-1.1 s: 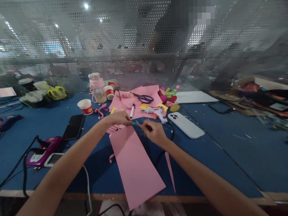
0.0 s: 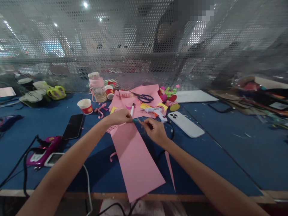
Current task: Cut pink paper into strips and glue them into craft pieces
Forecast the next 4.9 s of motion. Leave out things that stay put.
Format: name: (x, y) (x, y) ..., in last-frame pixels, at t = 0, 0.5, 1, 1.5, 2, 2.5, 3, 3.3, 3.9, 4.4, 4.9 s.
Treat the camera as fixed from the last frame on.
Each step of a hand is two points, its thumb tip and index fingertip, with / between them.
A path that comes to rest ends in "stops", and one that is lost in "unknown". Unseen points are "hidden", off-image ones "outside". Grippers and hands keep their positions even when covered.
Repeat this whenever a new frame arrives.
long pink paper sheet: (136, 160) (136, 154) (136, 154) (136, 156) (136, 153) (139, 154) (138, 157) (140, 155) (143, 153) (147, 158) (147, 161)
small teal craft knife: (135, 121) (138, 117) (138, 113) (138, 117) (138, 116) (138, 115) (138, 117) (139, 116) (139, 117) (136, 116) (134, 128)
left hand: (132, 121)/(126, 122) (135, 116)/(133, 119) (134, 114)/(134, 119) (136, 116)/(133, 121) (134, 115)/(134, 119) (136, 115)/(132, 121) (136, 117)/(133, 122) (136, 116)/(134, 119) (136, 116)/(135, 119) (134, 119)/(134, 125) (130, 129)/(133, 129)
right hand: (142, 122)/(145, 128) (145, 119)/(147, 125) (146, 119)/(148, 124) (145, 119)/(147, 124) (146, 119)/(147, 123) (147, 119)/(148, 123) (146, 119)/(148, 124) (145, 118)/(148, 127) (145, 119)/(145, 126) (144, 122)/(144, 129) (141, 125)/(142, 131)

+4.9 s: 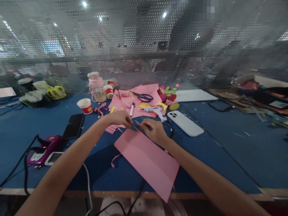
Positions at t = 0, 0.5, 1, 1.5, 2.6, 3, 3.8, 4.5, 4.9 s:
long pink paper sheet: (147, 160) (143, 147) (137, 138) (140, 137) (141, 130) (141, 129) (143, 129) stops
small teal craft knife: (134, 128) (128, 123) (125, 120) (127, 120) (128, 119) (129, 119) (131, 120) (133, 120) (133, 118)
curled pink paper strip: (115, 158) (117, 157) (122, 158) stops
left hand: (129, 128)/(132, 129) (123, 123)/(126, 124) (121, 121)/(121, 120) (122, 121)/(123, 120) unknown
right hand: (140, 124)/(141, 130) (132, 116)/(134, 121) (125, 111)/(128, 115) (125, 110)/(129, 114) (126, 107)/(130, 111) (126, 106)/(130, 111) (127, 107)/(130, 111) (128, 106)/(128, 108) (129, 106)/(128, 107)

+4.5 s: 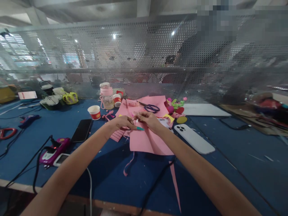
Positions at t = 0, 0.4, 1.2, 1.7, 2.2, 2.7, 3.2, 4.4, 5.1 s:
right hand: (136, 115)/(135, 117) (136, 115)/(136, 116) (136, 115)/(138, 117) (137, 115)/(138, 117) (136, 115)/(136, 113) (132, 123)/(132, 124) (134, 120)/(135, 124) (135, 121)/(137, 124) (134, 123)/(137, 125)

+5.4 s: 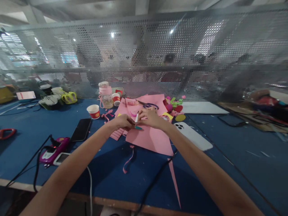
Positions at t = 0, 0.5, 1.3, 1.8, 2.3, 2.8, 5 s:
small teal craft knife: (138, 128) (137, 126) (138, 127) (139, 129) (140, 130) (140, 130) (139, 138)
left hand: (135, 129)/(136, 127) (132, 129)/(137, 127) (134, 129)/(136, 126) (136, 131)/(136, 126) (137, 131)/(136, 126) (136, 132)/(139, 127) (138, 140)/(134, 137)

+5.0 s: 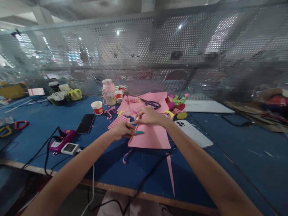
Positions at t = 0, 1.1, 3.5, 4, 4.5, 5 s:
long pink paper sheet: (150, 136) (149, 131) (141, 128) (139, 157) (145, 162) (146, 167)
curled pink paper strip: (126, 155) (128, 154) hidden hidden (157, 126) (157, 126)
right hand: (132, 121)/(140, 123) (134, 114)/(141, 119) (150, 121)/(150, 116) (162, 122)/(168, 118) (160, 119)/(164, 113) (131, 145)/(132, 131)

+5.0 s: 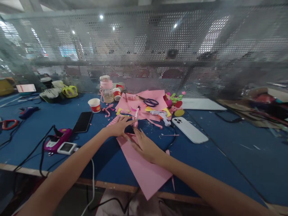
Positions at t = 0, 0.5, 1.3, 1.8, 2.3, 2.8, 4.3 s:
long pink paper sheet: (145, 164) (143, 162) (144, 173) (145, 171) (146, 147) (143, 146) (142, 133)
small teal craft knife: hidden hidden (139, 127) (137, 106) (130, 107) (134, 121) hidden
left hand: (131, 139)/(137, 122) (138, 116)/(140, 113) (139, 127)/(134, 121) (136, 108)/(132, 111) (129, 111)/(131, 107) (130, 120)/(131, 122) unknown
right hand: (130, 143)/(131, 129) (133, 137)/(127, 132) (134, 144)/(127, 141) (136, 141)/(129, 139) (144, 125)/(136, 125) (139, 122)/(138, 122) (140, 122)/(145, 123)

